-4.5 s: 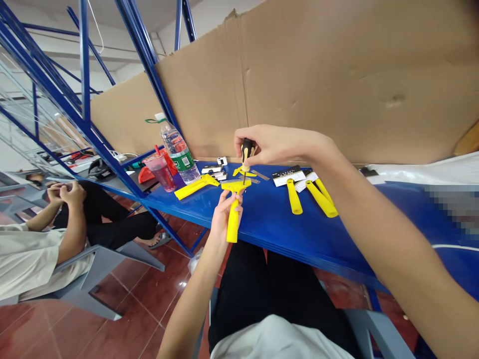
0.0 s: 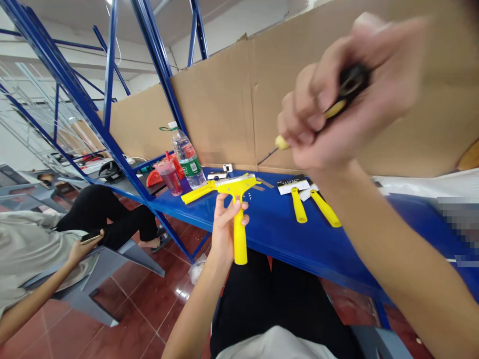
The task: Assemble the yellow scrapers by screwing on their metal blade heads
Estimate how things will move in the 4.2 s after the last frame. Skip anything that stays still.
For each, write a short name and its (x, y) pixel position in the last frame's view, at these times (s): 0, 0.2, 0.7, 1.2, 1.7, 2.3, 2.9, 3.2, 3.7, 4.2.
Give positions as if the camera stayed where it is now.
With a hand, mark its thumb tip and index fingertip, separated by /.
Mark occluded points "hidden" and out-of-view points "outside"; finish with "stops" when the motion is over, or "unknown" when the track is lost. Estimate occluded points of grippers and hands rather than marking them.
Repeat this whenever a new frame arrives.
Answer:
black and yellow screwdriver: (318, 118) (279, 142) (269, 147) (267, 149) (235, 151) (254, 137) (255, 163) (257, 166) (276, 147) (271, 146)
yellow scraper with blade: (239, 215) (240, 217) (238, 218) (238, 217) (225, 212) (227, 209) (234, 211) (236, 210) (247, 186) (239, 190)
left hand: (242, 204)/(226, 196) (244, 204)/(227, 197) (240, 201)/(226, 196) (238, 200)/(227, 194) (224, 198)/(215, 194) (230, 197)/(217, 192) (243, 203)/(226, 193) (246, 203)/(231, 194) (247, 201)/(247, 198) (237, 197)/(247, 203)
right hand: (338, 32)/(329, 99) (300, 48)/(288, 129) (280, 71)/(276, 138) (278, 79)/(275, 136) (219, 143)/(226, 142) (231, 126)/(239, 126) (245, 182)/(249, 180) (250, 184)/(253, 181) (261, 166)/(268, 165) (254, 163)/(257, 161)

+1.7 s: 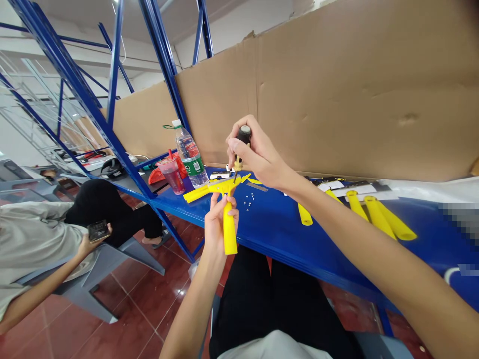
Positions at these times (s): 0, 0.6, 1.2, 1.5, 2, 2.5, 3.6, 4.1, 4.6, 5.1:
black and yellow screwdriver: (241, 150) (261, 136) (260, 163) (262, 166) (283, 147) (277, 146) (280, 149) (315, 119) (325, 108) (310, 114)
yellow scraper with blade: (228, 212) (231, 209) (238, 212) (239, 211) (251, 187) (243, 190) (258, 192) (286, 155) (288, 144) (263, 151)
black and white cardboard sleeve: (220, 176) (220, 176) (220, 176) (220, 176) (220, 176) (220, 176) (220, 176) (220, 176) (231, 164) (231, 184)
left hand: (228, 198)/(218, 193) (233, 198)/(220, 192) (248, 204)/(230, 193) (250, 204)/(235, 194) (251, 201)/(250, 199) (241, 198)/(250, 204) (250, 195)/(261, 211) (238, 170)/(225, 167) (241, 170)/(222, 154) (247, 198)/(216, 180)
right hand: (226, 142)/(232, 141) (239, 124)/(246, 124) (250, 182)/(254, 180) (254, 185)/(257, 181) (267, 167)/(274, 165) (259, 163)/(262, 161) (266, 170)/(271, 166) (295, 138)/(301, 136) (299, 125)/(304, 126) (278, 130)/(286, 132)

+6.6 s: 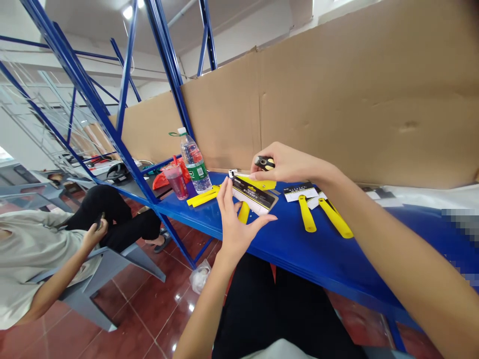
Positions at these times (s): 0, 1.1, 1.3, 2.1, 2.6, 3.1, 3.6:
black and yellow screwdriver: (265, 164) (268, 166) (269, 163) (266, 167) (274, 156) (275, 154) (270, 164)
yellow scraper with blade: (249, 197) (248, 213) (243, 213) (243, 226) (249, 209) (239, 215) (254, 224)
black and white cardboard sleeve: (253, 194) (253, 192) (248, 189) (237, 195) (251, 179) (229, 189) (253, 191)
left hand: (275, 218)/(232, 178) (251, 196)/(256, 207) (242, 193)/(249, 208) (248, 201)/(243, 223) (251, 195)/(259, 197) (238, 198)/(243, 206) (254, 201)/(268, 221)
right hand: (253, 179)/(257, 179) (255, 183)/(259, 182) (251, 180)/(257, 182) (253, 185)/(258, 184) (263, 170)/(269, 170) (253, 172)/(250, 168) (259, 182)/(260, 179)

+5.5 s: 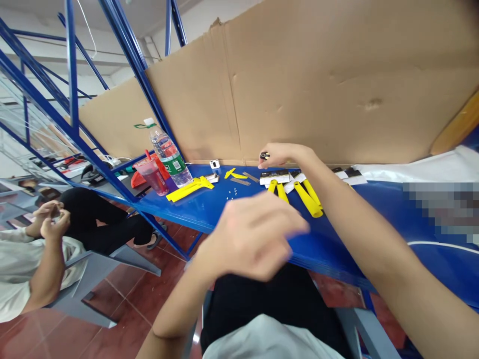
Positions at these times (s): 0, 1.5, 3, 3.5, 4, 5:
black and yellow screwdriver: (265, 156) (246, 168) (218, 163) (210, 170) (246, 169) (250, 134)
yellow scraper with blade: (272, 185) (270, 196) stops
yellow scraper handle: (191, 188) (204, 199) (204, 206) stops
yellow clamp plate: (230, 173) (230, 173) (202, 181) (197, 185) (193, 185) (198, 186)
thin metal blade: (251, 177) hidden hidden hidden hidden (223, 114)
left hand: (252, 265)/(265, 257) (201, 190)/(203, 189) (205, 191)/(209, 189) (201, 187)/(211, 195) (194, 189)/(203, 193) (199, 189)/(207, 193)
right hand: (262, 168)/(264, 167) (241, 177)/(243, 174) (210, 178)/(214, 177) (203, 186)/(206, 184) (244, 178)/(247, 176) (223, 119)/(234, 124)

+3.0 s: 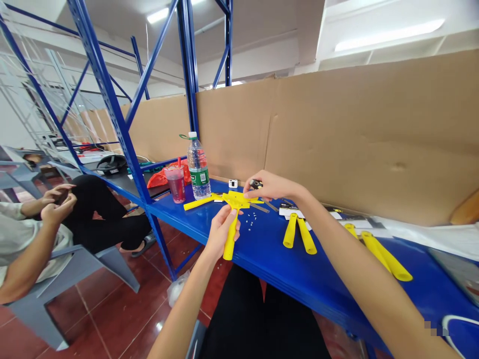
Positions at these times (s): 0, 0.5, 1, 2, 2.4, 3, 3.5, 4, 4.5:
black and yellow screwdriver: (256, 184) (251, 190) (268, 195) (295, 166) (283, 167) (262, 184) (260, 193) stops
yellow scraper handle: (232, 223) (236, 226) (235, 222) (241, 222) (249, 228) (249, 230) stops
yellow clamp plate: (237, 198) (235, 201) (232, 200) (235, 202) (250, 209) stops
thin metal blade: hidden hidden hidden (276, 144) (259, 172) (242, 196) (246, 202) (247, 203) (250, 205)
left hand: (239, 209)/(239, 207) (240, 204)/(243, 214) (233, 204)/(237, 210) (237, 206)/(239, 211) (252, 214)/(252, 221) (252, 214)/(254, 221) (254, 214)/(255, 225) (251, 212)/(255, 226) (249, 208)/(253, 225)
right hand: (246, 197)/(247, 196) (241, 204)/(242, 202) (265, 203)/(267, 202) (275, 149)/(279, 154) (260, 177)/(261, 177) (248, 199)/(250, 199) (252, 208)/(252, 206) (251, 209)/(256, 207) (251, 211)/(260, 207)

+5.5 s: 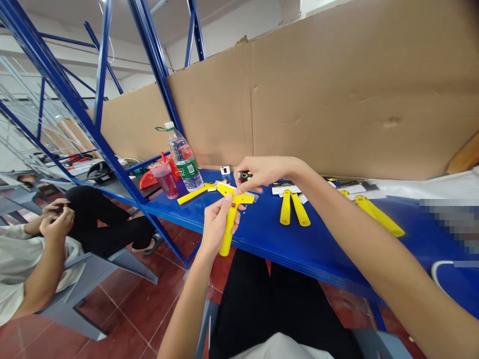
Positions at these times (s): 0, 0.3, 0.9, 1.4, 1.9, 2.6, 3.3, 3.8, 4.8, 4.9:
black and yellow screwdriver: (245, 176) (245, 176) (245, 176) (249, 173) (253, 190) (255, 190) (247, 195) (249, 192) (237, 189) (237, 189)
yellow scraper handle: (231, 216) (230, 217) (230, 217) (218, 214) (220, 213) (224, 212) (220, 212) (222, 212) (229, 226) (228, 226)
yellow clamp plate: (236, 193) (236, 194) (235, 193) (217, 190) (219, 189) (224, 189) (220, 190) (223, 191) (242, 206) (242, 206)
thin metal blade: (234, 187) (233, 188) (233, 188) (217, 184) (219, 183) (224, 184) (219, 184) (223, 185) hidden hidden
left hand: (233, 194)/(240, 208) (239, 199)/(243, 207) (240, 198)/(240, 203) (223, 194)/(225, 204) (223, 193)/(224, 202) (228, 194)/(227, 199) (224, 193)/(224, 198) (228, 194)/(228, 198) (243, 205)/(244, 209) (243, 206)/(244, 209)
right hand: (236, 196)/(246, 190) (236, 196)/(245, 189) (237, 196)/(241, 191) (237, 184)/(243, 182) (252, 204)/(251, 201) (255, 203)/(258, 201) (247, 208)/(247, 205) (250, 205)/(249, 203) (239, 199)/(236, 199) (240, 199)/(236, 200)

